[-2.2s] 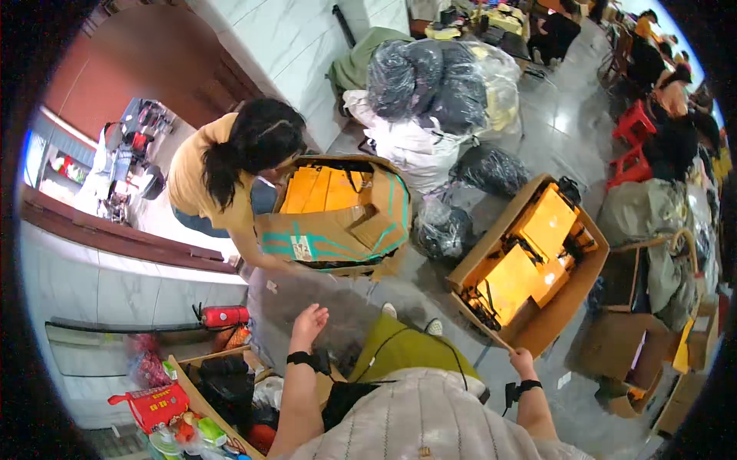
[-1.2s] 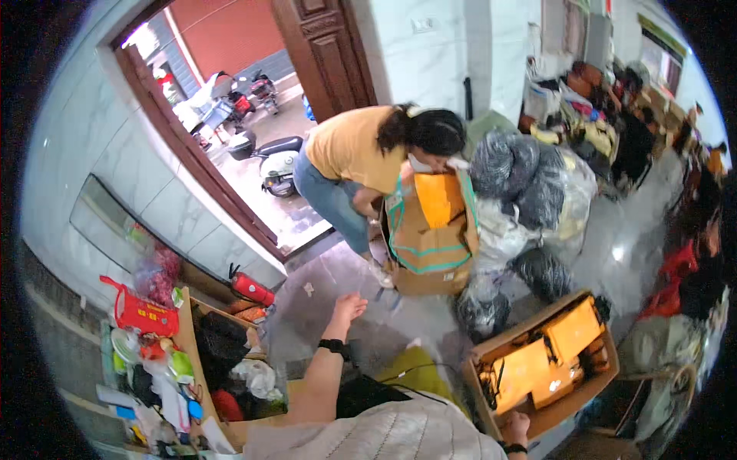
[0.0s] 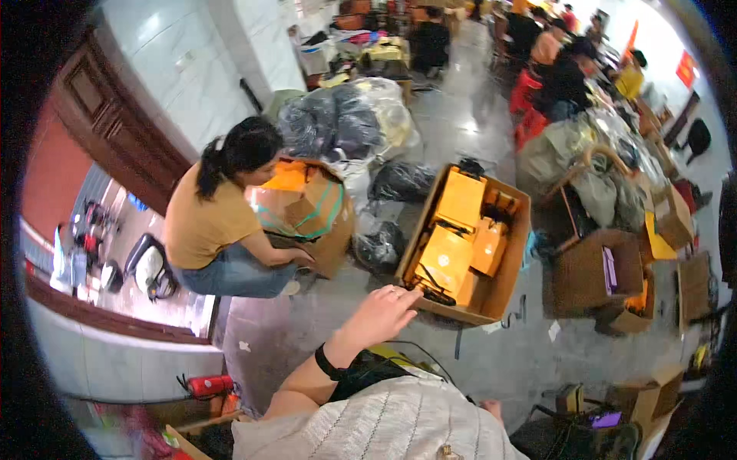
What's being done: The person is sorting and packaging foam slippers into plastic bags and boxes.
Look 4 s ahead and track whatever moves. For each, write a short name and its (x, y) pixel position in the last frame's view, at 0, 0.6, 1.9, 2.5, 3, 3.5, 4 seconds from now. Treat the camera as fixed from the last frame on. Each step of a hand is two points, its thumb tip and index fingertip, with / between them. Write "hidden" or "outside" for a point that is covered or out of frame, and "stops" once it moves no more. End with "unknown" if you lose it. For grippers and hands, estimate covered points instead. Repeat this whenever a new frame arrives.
left hand: (416, 313)/(420, 292) (539, 301)/(548, 286) (674, 308)/(675, 304) (697, 309)/(698, 306) (699, 299)/(698, 295) (705, 271)/(705, 266) (704, 251)/(702, 246)
right hand: (481, 404)/(481, 407) (481, 439)/(478, 444) (618, 378)/(613, 383) (644, 377)/(640, 382) (671, 360)/(668, 364) (681, 333)/(678, 336) (691, 297)/(690, 300)

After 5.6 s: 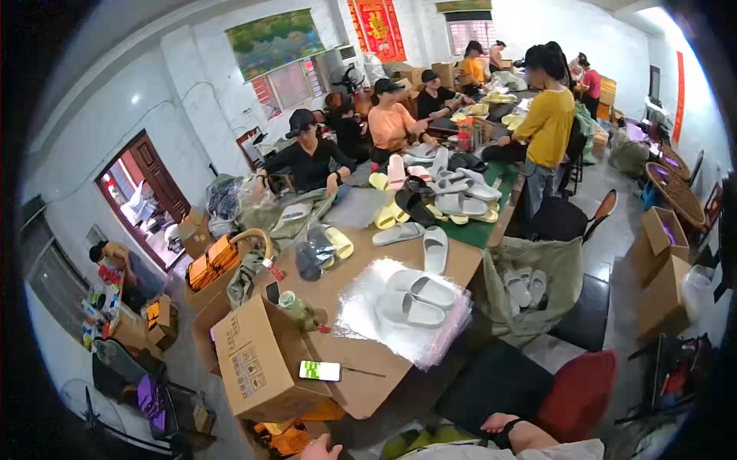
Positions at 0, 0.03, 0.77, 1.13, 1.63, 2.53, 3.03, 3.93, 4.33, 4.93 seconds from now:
left hand: (339, 445)/(328, 434) (340, 446)/(329, 436) (325, 427)/(314, 416) (310, 435)/(300, 424) (304, 436)/(297, 429) (356, 398)/(347, 396) (395, 395)/(390, 400) (457, 364)/(455, 366) (463, 374)/(462, 375) (462, 402)/(461, 401)
right hand: (477, 427)/(483, 433) (478, 428)/(484, 433) (472, 431)/(478, 433) (459, 428)/(464, 432) (454, 416)/(454, 415) (475, 361)/(475, 363) (484, 347)/(487, 349) (478, 339)/(479, 346) (469, 356)/(469, 361) (465, 386)/(463, 392)

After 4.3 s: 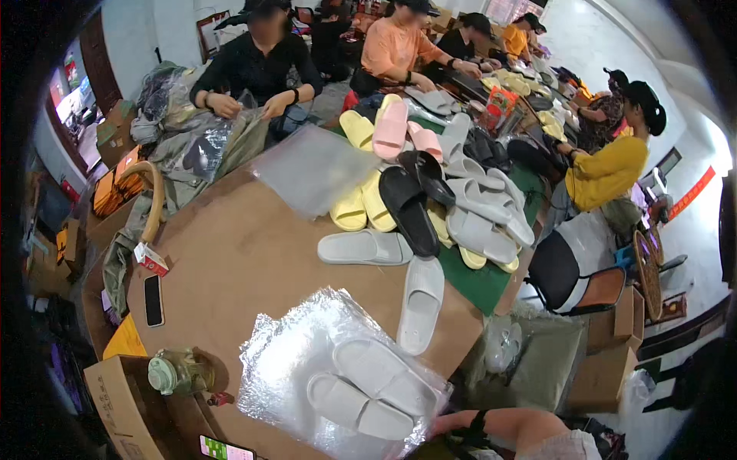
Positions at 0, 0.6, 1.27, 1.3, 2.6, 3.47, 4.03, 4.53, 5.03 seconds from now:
left hand: outside/(406, 453) outside outside outside (432, 454)/(429, 448) (414, 434)/(407, 423) (401, 443)/(394, 430) outside (363, 442)/(343, 429)
right hand: (422, 441)/(418, 437) outside (407, 431)/(406, 425) (408, 430)/(408, 425) (450, 396)/(451, 390) (433, 379)/(433, 372) (442, 394)/(438, 381) (463, 418)/(454, 412) (451, 389)/(448, 378)

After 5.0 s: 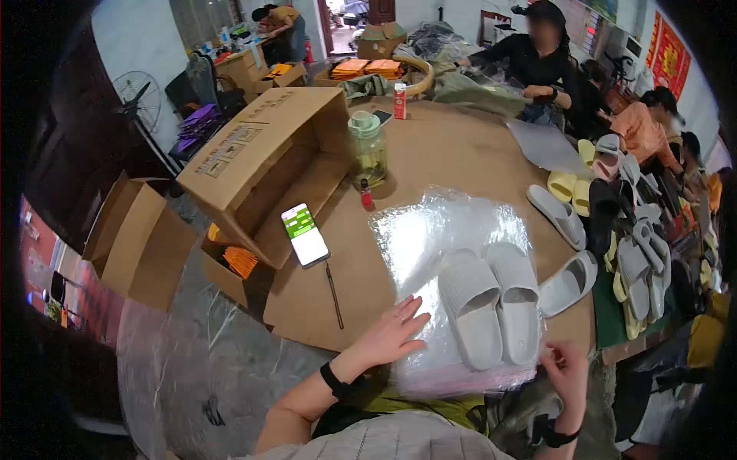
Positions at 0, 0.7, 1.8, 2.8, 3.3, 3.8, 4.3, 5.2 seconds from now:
right hand: (543, 361)/(551, 348) (714, 171)/(713, 169) (491, 300)/(502, 304) (493, 313)/(504, 312) (489, 314)/(501, 313) (488, 315)/(501, 318) stops

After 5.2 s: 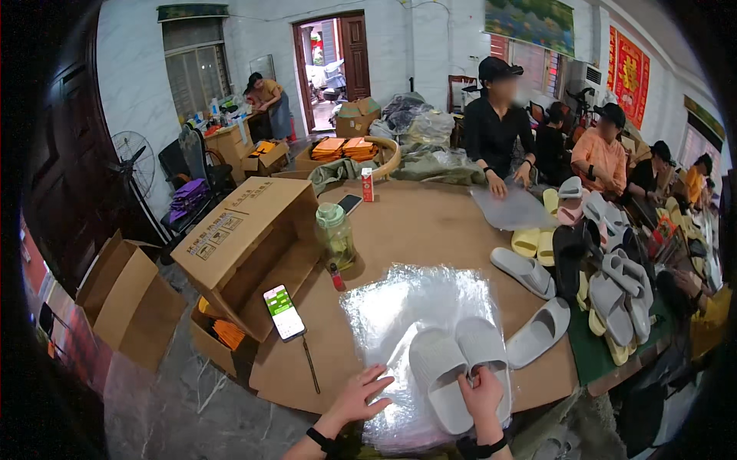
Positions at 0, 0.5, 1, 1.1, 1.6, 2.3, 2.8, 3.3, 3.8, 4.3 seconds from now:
pair of light grey slippers: (462, 374) (468, 371) (539, 384) (548, 390) (525, 410) (489, 417) (489, 415) (470, 394) (461, 363) (465, 363)
clear plastic bag: (423, 356) (423, 356) (423, 356) (423, 356) (425, 362) (423, 358) (424, 359) (432, 364) (444, 368) (449, 371)
left hand: (389, 400)/(392, 379) (389, 399)/(392, 377) (415, 419)/(424, 394) (420, 414)/(427, 388) (423, 404)/(426, 384) (429, 393)/(432, 379) (432, 396)/(441, 372) (446, 429)/(471, 407) (453, 458)/(485, 440) (407, 399)/(408, 369)
right hand: (460, 378)/(472, 379) (466, 374)/(479, 377) (541, 401)/(552, 389) (550, 406)/(560, 397) (535, 425)/(541, 413) (494, 434)/(502, 425) (484, 430)/(496, 428) (470, 405)/(478, 399) (459, 365)/(466, 362) outside

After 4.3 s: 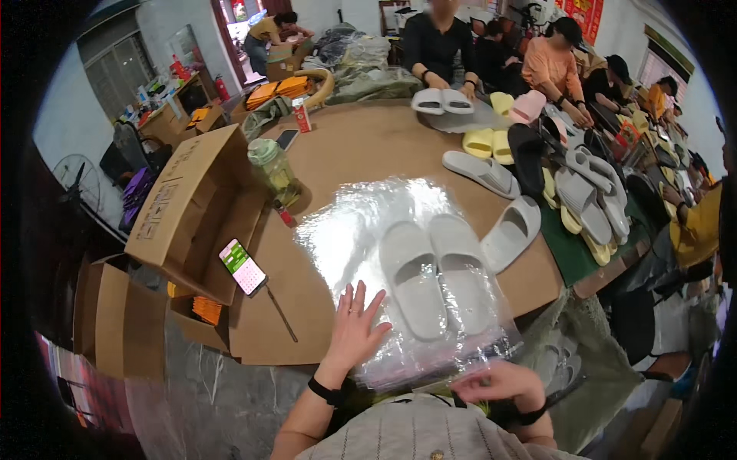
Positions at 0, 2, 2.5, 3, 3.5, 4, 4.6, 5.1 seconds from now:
grey foam slipper: (511, 233) (511, 233) (511, 236) (537, 202) (514, 231) (458, 252) (470, 267) (465, 269)
grey foam slipper: (481, 174) (481, 174) (481, 174) (499, 179) (436, 245) (411, 267) stops
left hand: (387, 326)/(380, 293) (381, 329)/(361, 289) (392, 322)/(371, 289) stops
right hand: (464, 399)/(454, 388) (559, 299)/(566, 293) (495, 216)/(506, 221) (533, 200)/(536, 206) (517, 235)/(514, 233) (440, 258)/(449, 261) (450, 267)/(457, 269) (425, 272)/(447, 267)

